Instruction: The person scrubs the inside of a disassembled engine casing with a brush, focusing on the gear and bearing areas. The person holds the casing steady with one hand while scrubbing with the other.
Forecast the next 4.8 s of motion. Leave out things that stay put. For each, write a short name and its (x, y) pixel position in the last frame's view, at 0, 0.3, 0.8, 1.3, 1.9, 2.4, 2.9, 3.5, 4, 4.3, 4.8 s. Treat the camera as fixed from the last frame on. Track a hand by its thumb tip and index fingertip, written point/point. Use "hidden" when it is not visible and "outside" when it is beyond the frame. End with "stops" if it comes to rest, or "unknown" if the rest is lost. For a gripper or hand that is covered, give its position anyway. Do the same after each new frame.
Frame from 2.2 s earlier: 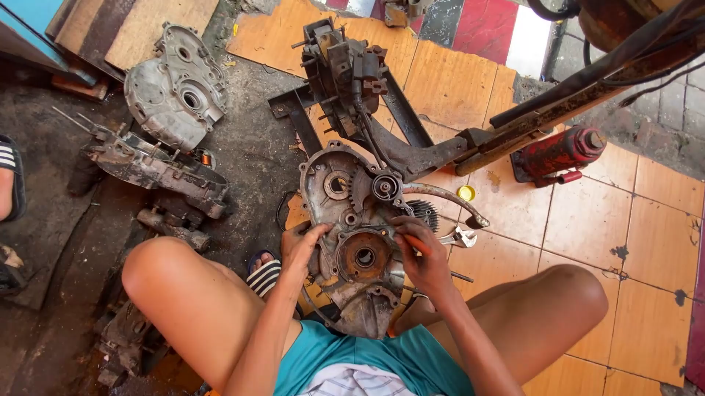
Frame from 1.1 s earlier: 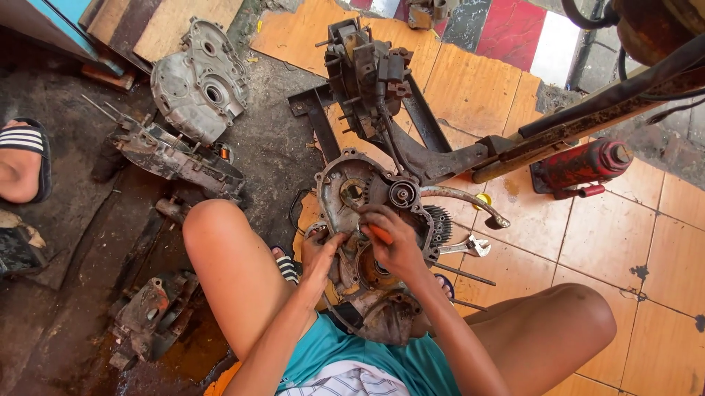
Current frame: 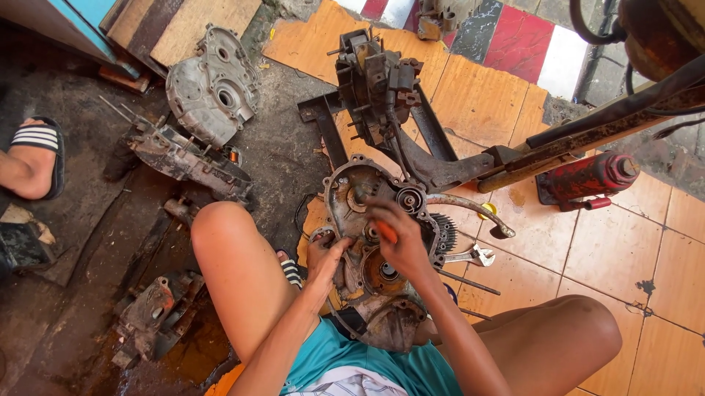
rusty engine casing with kick-start lever: (373, 242) (374, 240) (375, 240) (373, 241) (375, 241) (377, 240) (377, 241) (401, 254) (407, 242) (392, 197) (399, 187)
orange-handled brush: (382, 228) (390, 231) (393, 242) (376, 241) (434, 241) (445, 234) (437, 228) (468, 243) (482, 227) (463, 164) (464, 139)
left hand: (355, 239)/(344, 237) (356, 238)/(348, 238) (354, 242)/(347, 246) (358, 240)/(344, 239) (354, 240)/(348, 243) (352, 241)/(344, 245) (357, 239)/(349, 245) (381, 247)/(365, 242) (379, 245)/(372, 227) (371, 196)/(360, 199) (366, 186)/(368, 197)
right hand: (370, 223)/(363, 217) (375, 224)/(369, 219) (379, 237)/(373, 230) (364, 237)/(360, 233) (418, 235)/(423, 235) (430, 226)/(442, 216) (426, 225)/(423, 222) (450, 240)/(450, 224) (470, 220)/(462, 201) (443, 168)/(436, 142) (445, 146)/(430, 126)

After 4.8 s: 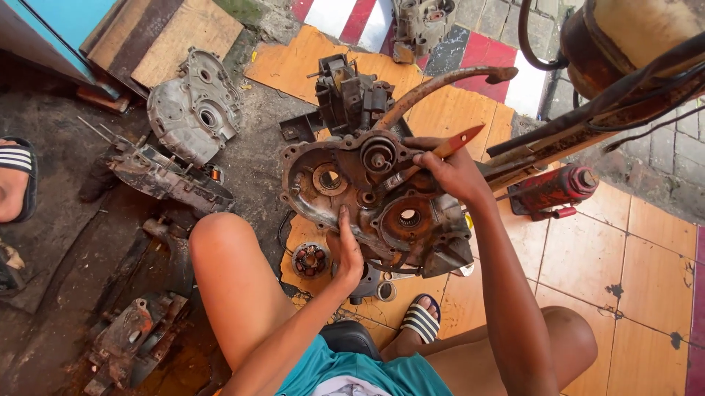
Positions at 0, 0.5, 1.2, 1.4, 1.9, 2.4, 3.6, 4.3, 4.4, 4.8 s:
rusty engine casing with kick-start lever: (377, 201) (377, 198) (363, 214) (358, 222) (348, 234) (355, 232) (345, 197) (351, 195) stops
orange-handled brush: (434, 155) (440, 166) (427, 184) (420, 187) (404, 200) (414, 193) (389, 136) (406, 145) (408, 160) (393, 211)
left hand: (346, 200)/(348, 212) (349, 207)/(360, 237) (331, 218)/(337, 240) (327, 219)/(335, 242) (313, 239)/(322, 249) (342, 244)/(333, 268) (325, 223)/(325, 228) (341, 222)/(336, 234) (340, 219)/(338, 230) (339, 216)/(332, 229)
right hand: (417, 161)/(404, 144) (423, 166)/(414, 151) (410, 185)/(400, 166) (403, 189)/(393, 171) (390, 203)/(380, 185) (396, 195)/(387, 177) (370, 134)/(361, 128) (393, 143)/(390, 137) (389, 162)/(393, 154) (367, 201)/(373, 199)

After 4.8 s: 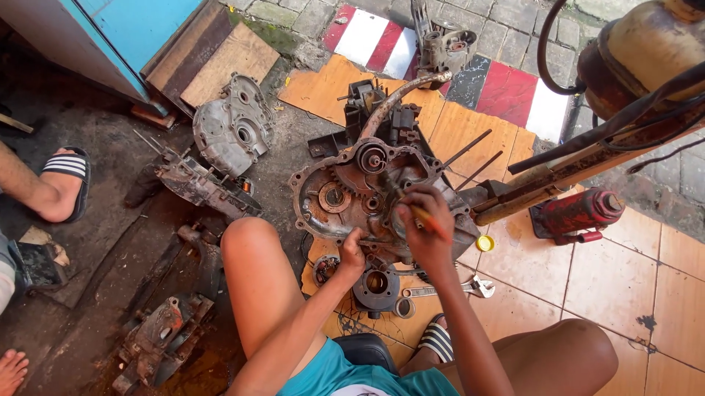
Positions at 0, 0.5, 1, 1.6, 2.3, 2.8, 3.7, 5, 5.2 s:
orange-handled brush: (422, 217) (413, 237) (416, 240) (408, 241) (446, 264) (450, 317) hidden (377, 308) (382, 305)
small round metal cup: (403, 307) (403, 307) (403, 307) (403, 307) (403, 307) (403, 307) (410, 300) (377, 290) (377, 290)
left hand: (364, 227)/(357, 239) (359, 229)/(363, 217) (353, 219)/(353, 209) (360, 219)/(355, 207) (355, 229)/(356, 226) (353, 224)/(358, 231) (354, 228)/(358, 234) (355, 227)/(354, 236) (353, 225)/(351, 236)
right hand: (398, 206)/(403, 204) (392, 230)/(398, 226) (395, 227)/(401, 230) (386, 227)/(394, 233) (432, 255)/(436, 257) (449, 308)/(446, 312) (406, 301)/(414, 307) (371, 307)/(374, 298) (373, 300)/(377, 297)

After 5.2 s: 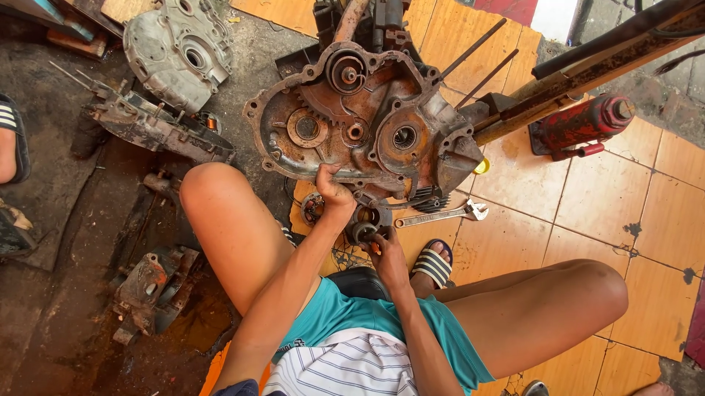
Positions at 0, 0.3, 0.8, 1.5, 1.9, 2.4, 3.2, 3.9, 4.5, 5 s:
orange-handled brush: (372, 246) (379, 242) (386, 240) (462, 251) (423, 184) (434, 134) (425, 129) (370, 148) (359, 173) (347, 167)
left hand: (333, 166)/(331, 178) (333, 168)/(334, 178) (335, 169)/(332, 181) (331, 171)/(338, 172) (333, 170)/(335, 182) (336, 167)/(340, 178) (336, 167)/(340, 184) (336, 168)/(345, 183) (339, 166)/(347, 181) (362, 171)/(356, 175)
right hand: (362, 243)/(367, 239) (369, 238)/(370, 235) (377, 233)/(375, 232) (482, 257)/(472, 252) (431, 190)/(428, 185) (419, 121)/(414, 117) (418, 128)/(416, 122) (353, 140)/(350, 132) (344, 162)/(342, 154) (332, 160)/(329, 151)

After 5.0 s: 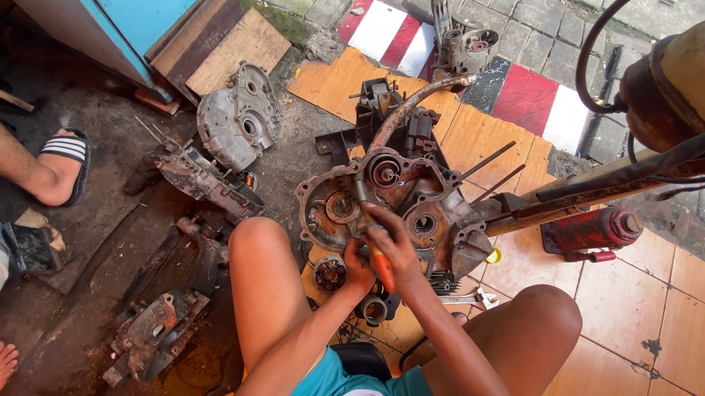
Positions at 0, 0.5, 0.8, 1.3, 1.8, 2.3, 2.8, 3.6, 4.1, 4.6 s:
orange-handled brush: (374, 244) (363, 252) (361, 257) (369, 245) (371, 258) (373, 253) (375, 247) (387, 231) (384, 225) (391, 242)
left hand: (382, 245)/(376, 248) (358, 235)/(360, 229) (354, 232)/(351, 217) (358, 233)/(353, 206) (382, 259)/(372, 261) (372, 262)/(362, 259) (371, 242)/(378, 237) (365, 240)/(376, 231) (362, 251)/(346, 235) (329, 238)/(335, 235)
right hand: (362, 236)/(362, 229) (346, 245)/(344, 236) (349, 239)/(348, 232) (354, 238)/(351, 233) (346, 251)/(344, 245) (350, 251)/(345, 249) (356, 247)/(355, 250) (370, 229)/(368, 232) (375, 225)/(369, 227) (373, 246)/(372, 248)

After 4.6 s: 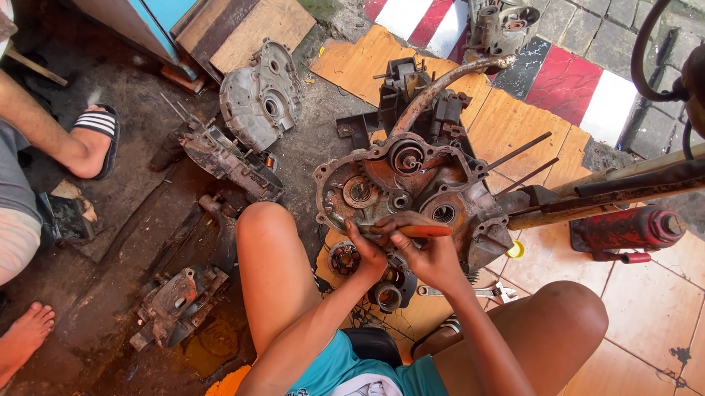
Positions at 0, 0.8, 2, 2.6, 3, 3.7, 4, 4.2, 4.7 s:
orange-handled brush: (408, 230) (421, 256) (409, 243) (417, 245) (411, 245) (424, 236) (426, 234) (415, 246) (425, 245)
left hand: (344, 222)/(351, 219) (366, 231)/(347, 218) (361, 226)/(347, 207) (339, 214)/(358, 215) (369, 230)/(344, 213) (365, 231)/(350, 212) (365, 231)/(351, 212) (349, 215)/(349, 206) (353, 224)/(346, 208)
right hand: (388, 233)/(387, 235) (393, 241)/(394, 237) (382, 244)/(387, 248) (383, 242)/(391, 251) (385, 246)/(392, 254) (396, 240)/(411, 251) (399, 236)/(412, 248) (387, 239)/(391, 246) (396, 230)/(391, 229)

